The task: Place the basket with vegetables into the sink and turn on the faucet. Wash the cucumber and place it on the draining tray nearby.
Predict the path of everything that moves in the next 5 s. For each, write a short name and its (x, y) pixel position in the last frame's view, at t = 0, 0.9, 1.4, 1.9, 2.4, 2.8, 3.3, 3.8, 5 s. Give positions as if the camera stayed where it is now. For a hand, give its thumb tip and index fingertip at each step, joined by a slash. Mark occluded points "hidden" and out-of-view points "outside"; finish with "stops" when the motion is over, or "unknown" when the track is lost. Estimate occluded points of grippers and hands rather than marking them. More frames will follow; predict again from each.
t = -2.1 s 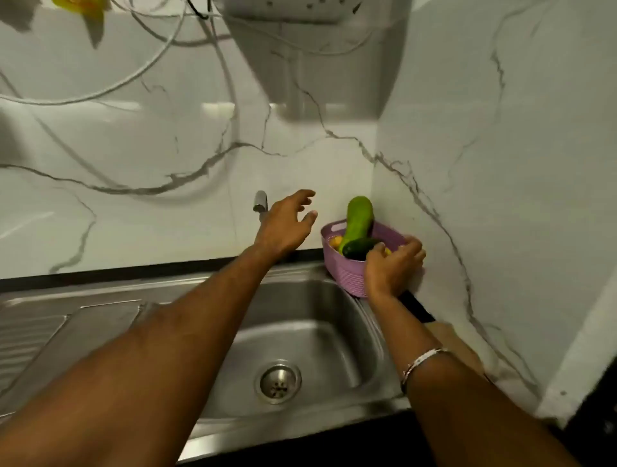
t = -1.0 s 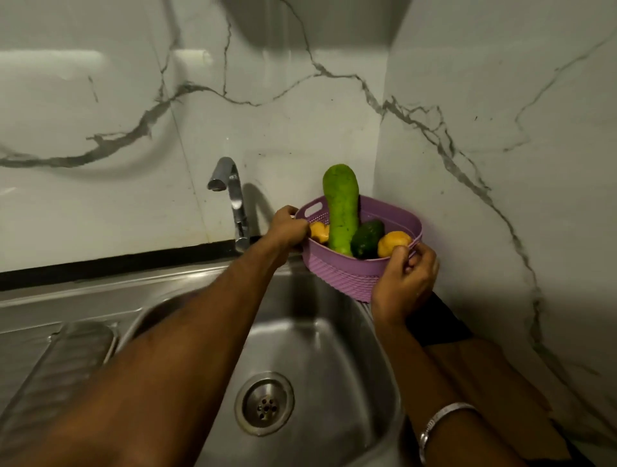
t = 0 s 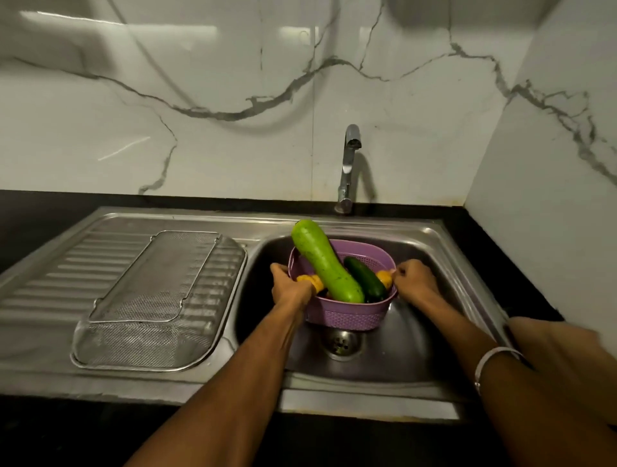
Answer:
steel mesh draining tray: (162, 299) (162, 299) (162, 299) (162, 299) (162, 299) (162, 299) (162, 299) (170, 297) (170, 274)
left hand: (321, 282)/(298, 272) (291, 286)/(293, 287) (297, 283)/(294, 266) (296, 283)/(296, 268) (302, 282)/(300, 268) (301, 276)/(300, 266) (260, 221)/(253, 202) (146, 242)/(135, 270) (128, 270)/(115, 238)
right hand: (393, 274)/(392, 283) (337, 208)/(346, 197) (340, 205)/(344, 197) (339, 199)/(342, 194) (337, 194)/(346, 198) (349, 230)/(349, 218) (269, 250)/(272, 255) (232, 290)/(245, 301) (251, 269)/(245, 235)

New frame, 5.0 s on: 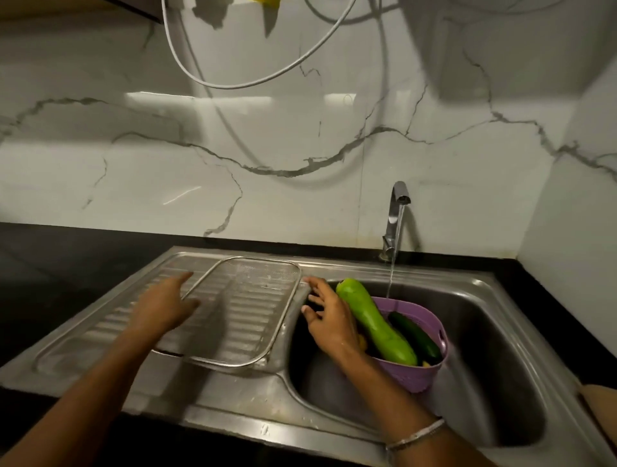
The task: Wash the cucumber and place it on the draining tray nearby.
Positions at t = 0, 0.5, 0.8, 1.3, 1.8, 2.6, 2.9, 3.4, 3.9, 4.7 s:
purple plastic vegetable basket: (400, 345) (388, 345) (387, 346) stops
dark green cucumber: (415, 337) (415, 337) (415, 337) (402, 312) (401, 300) (408, 299) (409, 300) (402, 293) (388, 262) (385, 258)
steel mesh draining tray: (229, 310) (217, 315) stops
left hand: (199, 304)/(191, 275) (354, 321)/(344, 307) (353, 315)/(330, 292) (383, 296)/(388, 286) (380, 261)/(393, 273) (389, 264)/(399, 260) (395, 268)/(398, 262) (388, 266)/(397, 263) (382, 264)/(389, 254) (384, 259)/(394, 259)
right hand: (303, 311)/(300, 278) (414, 318)/(424, 305) (401, 325)/(410, 317) (404, 316)/(408, 318) (398, 282)/(387, 311) (407, 274)/(390, 303) (406, 276)/(391, 306) (389, 297)/(389, 290) (387, 300)/(391, 282) (391, 296)/(390, 286)

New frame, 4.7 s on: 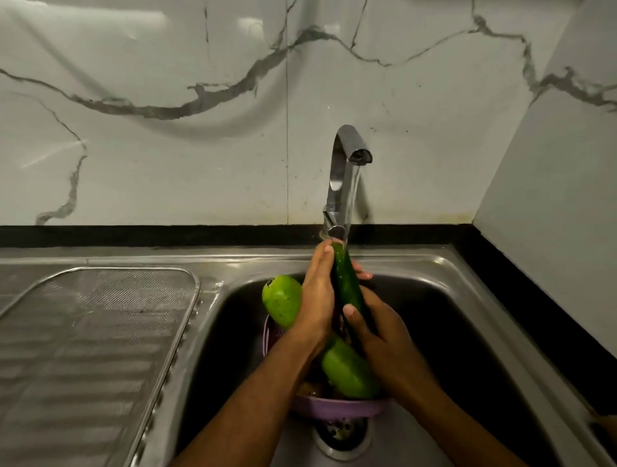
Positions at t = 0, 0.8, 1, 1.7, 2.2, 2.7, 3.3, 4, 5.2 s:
dark green cucumber: (348, 287) (341, 298) (344, 303) (344, 286) (341, 277) (336, 311) (327, 296) (347, 290) (334, 288)
left hand: (332, 250)/(346, 246) (323, 251)/(350, 263) (334, 268)/(345, 256) (338, 267)/(347, 256) (338, 290)/(350, 270) (332, 292)/(351, 302) (338, 273)/(339, 277) (338, 288)/(339, 262) (330, 277)/(347, 279)
right hand: (346, 306)/(342, 287) (342, 318)/(342, 287) (339, 310)/(332, 291) (355, 281)/(335, 285) (351, 287)/(334, 277) (336, 302)/(341, 285) (332, 292)/(333, 268) (355, 271)/(335, 272) (340, 289)/(345, 263)

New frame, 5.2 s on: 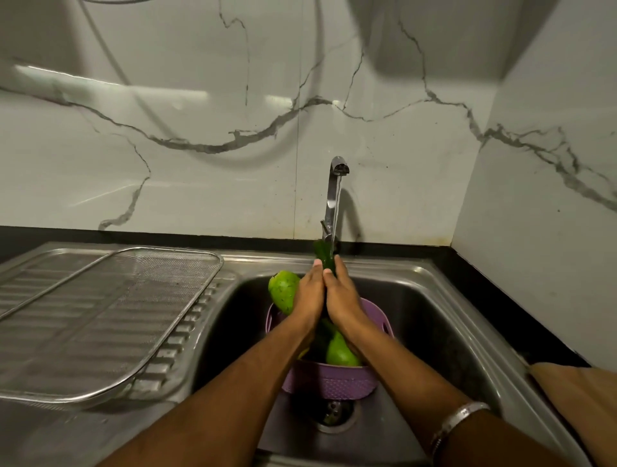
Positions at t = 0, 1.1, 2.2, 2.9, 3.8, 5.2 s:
dark green cucumber: (325, 278) (324, 283) (333, 264) (323, 259) (348, 284) (336, 320)
left hand: (321, 265)/(335, 270) (314, 261)/(327, 260) (338, 266)/(330, 254) (334, 263)/(316, 248) (336, 240)/(344, 257) (357, 276)/(364, 301)
right hand: (327, 270)/(333, 256) (329, 276)/(332, 259) (346, 267)/(328, 278) (347, 268)/(331, 276) (352, 300)/(346, 314) (368, 255)/(359, 275)

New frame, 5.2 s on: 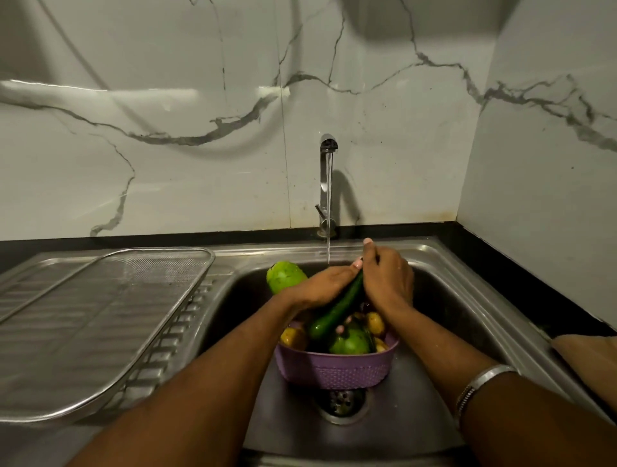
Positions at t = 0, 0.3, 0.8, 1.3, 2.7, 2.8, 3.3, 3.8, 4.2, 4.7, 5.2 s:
dark green cucumber: (339, 307) (331, 287) (338, 285) (335, 276) (349, 270) (349, 271) (346, 273) (325, 251) (332, 258) (341, 273) (342, 303)
left hand: (358, 259)/(368, 285) (325, 245)/(337, 254) (326, 240)/(333, 240) (323, 239)/(329, 236) (339, 234)/(345, 229) (337, 232)/(345, 235) (338, 235)/(338, 228) (316, 220)/(305, 215) (317, 224)/(313, 223) (341, 249)/(337, 256) (334, 258)/(347, 266)
right hand: (369, 236)/(361, 258) (329, 261)/(324, 249) (336, 253)/(332, 249) (336, 258)/(329, 249) (358, 256)/(338, 291) (359, 259)/(338, 292) (352, 254)/(331, 283) (327, 262)/(322, 250) (346, 245)/(334, 282) (345, 251)/(341, 275) (335, 236)/(329, 250)

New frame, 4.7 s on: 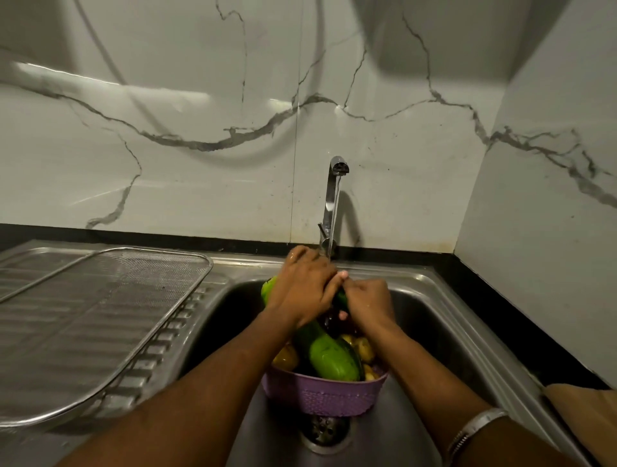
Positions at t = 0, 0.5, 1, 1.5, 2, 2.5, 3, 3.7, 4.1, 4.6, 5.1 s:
dark green cucumber: (337, 296) (335, 326) (334, 314) (332, 282) (337, 302) (339, 295) (342, 293) (338, 275) (334, 283) (338, 286) (354, 269)
left hand: (341, 271)/(335, 277) (332, 279)/(344, 288) (329, 272)/(340, 273) (326, 255)/(322, 255) (327, 241)/(334, 252) (326, 237)/(337, 252) (343, 260)/(326, 247) (336, 252)/(341, 248) (340, 268)/(322, 262) (330, 261)/(334, 254) (319, 258)/(314, 265)
right hand: (344, 274)/(337, 297) (335, 257)/(328, 270) (335, 274)/(331, 265) (350, 282)/(335, 287) (332, 299)/(321, 312) (342, 300)/(326, 315) (349, 288)/(328, 304) (321, 292)/(323, 302) (331, 311)/(344, 301) (320, 304)/(321, 304) (397, 244)/(386, 267)

